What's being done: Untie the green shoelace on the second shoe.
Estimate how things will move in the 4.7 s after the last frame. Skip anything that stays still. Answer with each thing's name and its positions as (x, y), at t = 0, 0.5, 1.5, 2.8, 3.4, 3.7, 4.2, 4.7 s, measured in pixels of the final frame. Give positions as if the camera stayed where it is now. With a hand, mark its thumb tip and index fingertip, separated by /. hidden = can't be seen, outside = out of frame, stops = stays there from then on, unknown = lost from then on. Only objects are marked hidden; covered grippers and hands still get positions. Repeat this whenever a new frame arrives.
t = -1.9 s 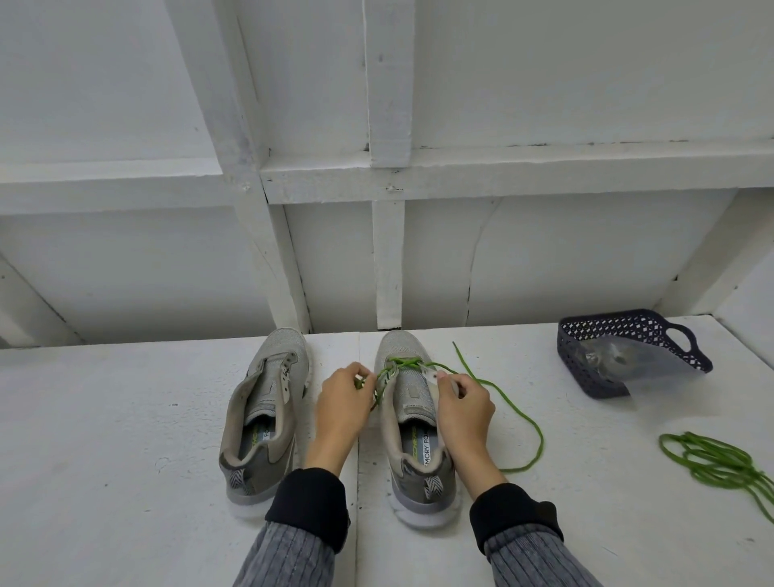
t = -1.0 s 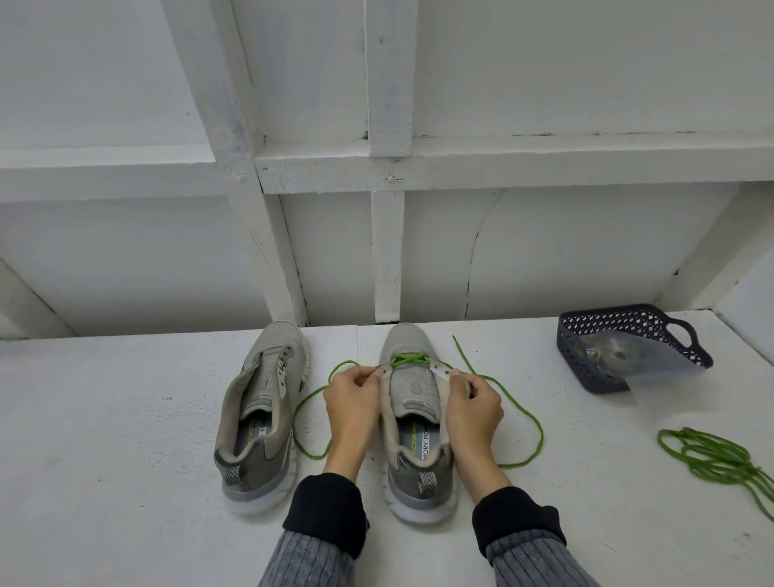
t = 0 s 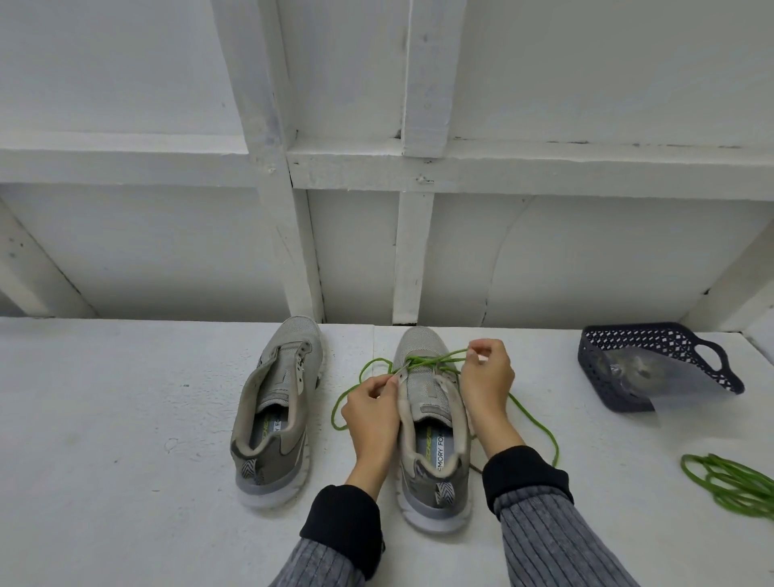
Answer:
green shoelace: (438, 359) (414, 362) (445, 361) (460, 371) (464, 365) (446, 361) (456, 361) (452, 360)
left hand: (393, 376)/(399, 376) (392, 376)/(399, 375) (392, 375)/(398, 373) (393, 375)/(399, 374) (430, 365)/(432, 354) (394, 345)/(400, 351) (430, 361)/(429, 360) (393, 337)/(402, 346)
right hand: (474, 349)/(473, 341) (419, 357)/(416, 363) (453, 314)/(450, 322) (460, 349)/(459, 354) (468, 376)/(462, 377) stops

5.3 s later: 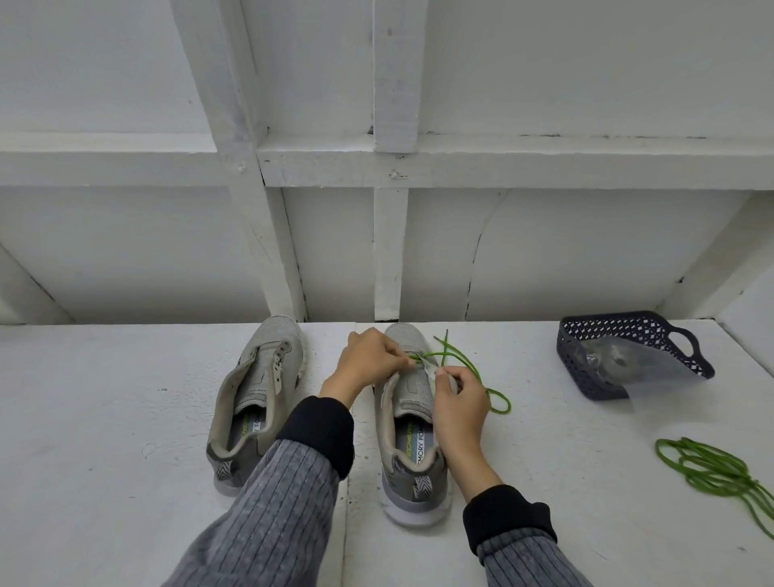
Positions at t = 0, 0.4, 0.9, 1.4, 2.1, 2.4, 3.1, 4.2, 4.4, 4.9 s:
green shoelace: (435, 356) (409, 357) (430, 357) (380, 364) (415, 356) (379, 362) (371, 357) (356, 380) (381, 358) (363, 364)
left hand: (416, 359)/(410, 365) (349, 328)/(354, 334) (415, 358)/(407, 363) (329, 341)/(335, 347) (410, 351)/(405, 363) (355, 348)/(362, 351) (357, 336)/(369, 339) (328, 342)/(332, 345) (386, 352)/(385, 351) (345, 345)/(343, 332)

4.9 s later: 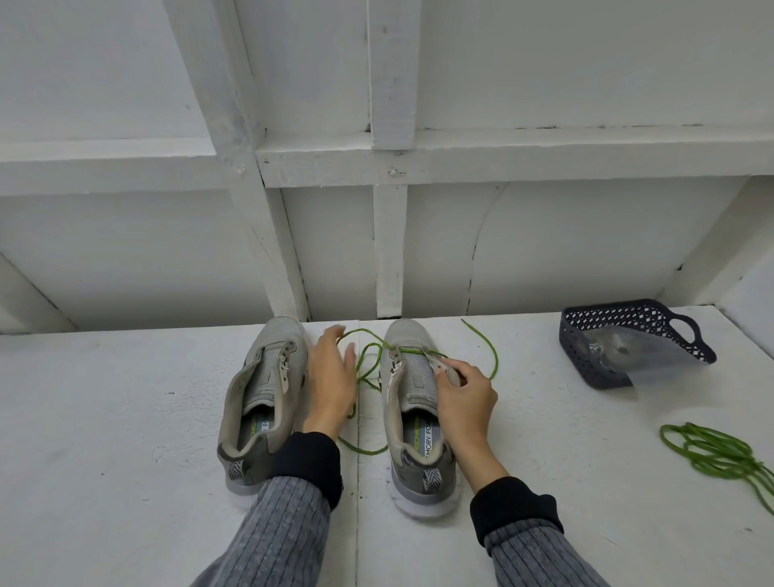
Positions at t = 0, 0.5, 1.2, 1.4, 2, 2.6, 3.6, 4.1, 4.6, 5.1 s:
green shoelace: (368, 361) (367, 361) (365, 358) (331, 368) (327, 369) (327, 369) (384, 375) (383, 371) (383, 371) (370, 376)
gray sneaker: (418, 420) (418, 420) (418, 420) (418, 420) (418, 420) (418, 420) (487, 386) (490, 377) stops
left hand: (349, 343)/(347, 330) (340, 346)/(343, 347) (340, 354)/(342, 348) (384, 349)/(390, 346) (386, 349)/(392, 348) (379, 347)/(384, 336) (344, 355)/(351, 353) (337, 348)/(342, 346) (324, 334)/(331, 332) (330, 335)/(337, 332)
right hand: (443, 368)/(442, 357) (444, 368)/(441, 358) (443, 368)/(440, 358) (442, 367)/(440, 358) (443, 368)/(440, 358) (443, 367)/(440, 359) (497, 342)/(492, 338) (422, 334)/(412, 328) (416, 372)/(418, 356) (378, 382)/(374, 379)

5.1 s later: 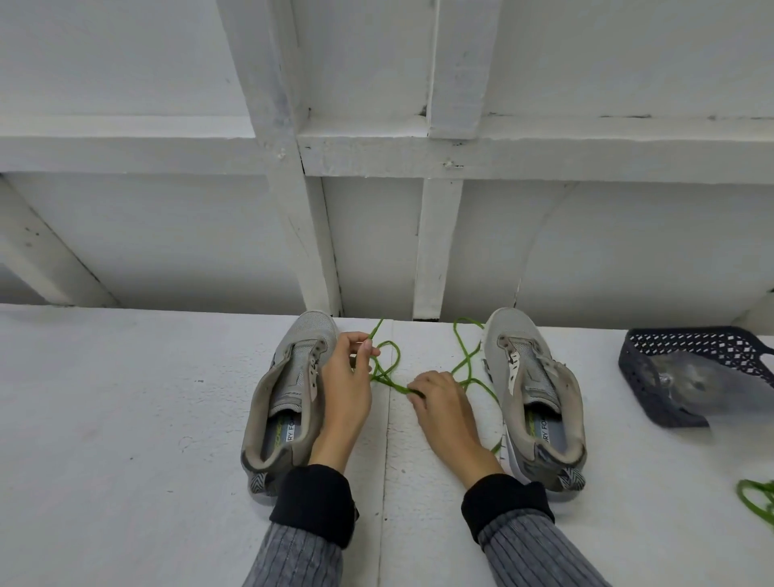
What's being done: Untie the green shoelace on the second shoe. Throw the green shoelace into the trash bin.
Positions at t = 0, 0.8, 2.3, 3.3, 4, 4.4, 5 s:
green shoelace: (403, 386) (428, 364) (451, 407) (515, 318) (714, 317) outside outside
left hand: (364, 340)/(371, 338) (369, 346)/(376, 346) (429, 360)/(424, 368) (490, 296)/(496, 330) (711, 283)/(735, 325) (769, 215)/outside (657, 391)/(647, 365)
right hand: (410, 392)/(406, 387) (446, 362)/(442, 360) (451, 354)/(453, 323) (734, 404)/(717, 400) (735, 393)/(715, 420) (683, 421)/(666, 388) outside

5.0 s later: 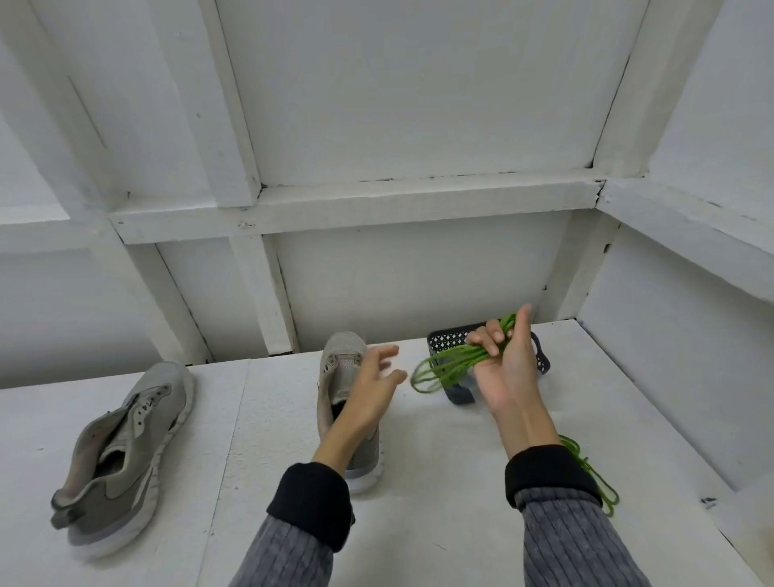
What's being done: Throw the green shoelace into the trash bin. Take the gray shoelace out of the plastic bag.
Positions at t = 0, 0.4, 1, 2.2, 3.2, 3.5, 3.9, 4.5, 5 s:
green shoelace: (462, 355) (480, 354) (549, 394) (599, 537) outside outside outside outside hidden
green shoelace: (583, 462) (583, 462) (583, 462) (576, 514) outside outside outside outside hidden
left hand: (405, 371)/(404, 353) (460, 379)/(464, 391) (526, 393)/(522, 403) (558, 483)/(538, 484) outside outside outside outside outside/(656, 570)
right hand: (525, 305)/(511, 332) (520, 310)/(497, 330) (590, 443)/(584, 435) (616, 544)/(604, 523) outside outside outside outside outside

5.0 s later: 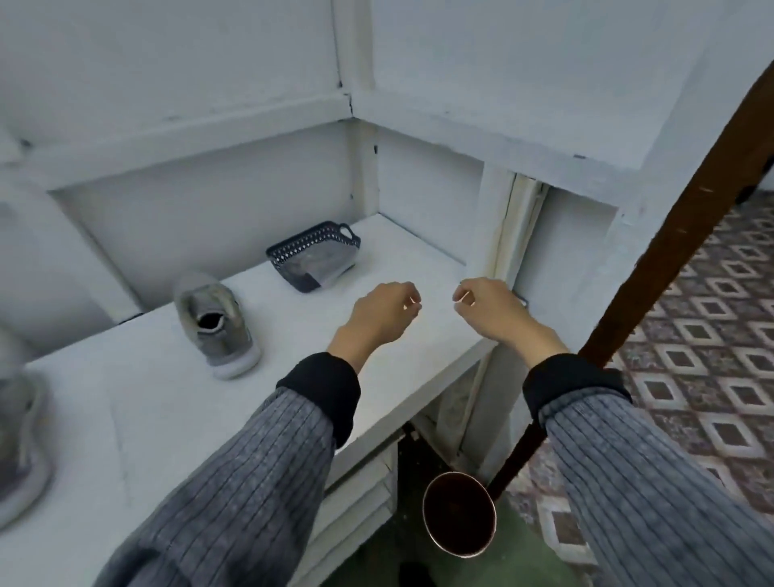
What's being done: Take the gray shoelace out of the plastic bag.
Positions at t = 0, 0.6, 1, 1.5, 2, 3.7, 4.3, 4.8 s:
clear plastic bag with gray shoelaces: (322, 261) (323, 264) (322, 259) (314, 232) (290, 242) (313, 225) (282, 254) (280, 264)
left hand: (416, 300)/(416, 298) (310, 291)/(310, 266) (312, 255)/(316, 254) (293, 208)/(300, 210) (284, 225)/(289, 229) (274, 221)/(283, 233) (250, 235)/(255, 232) (256, 247)/(260, 237)
right hand: (459, 299)/(453, 297) (358, 257)/(352, 253) (348, 252)/(348, 261) (311, 199)/(308, 203) (292, 219)/(286, 220) (320, 208)/(319, 183) (284, 238)/(278, 237) (268, 248)/(261, 245)

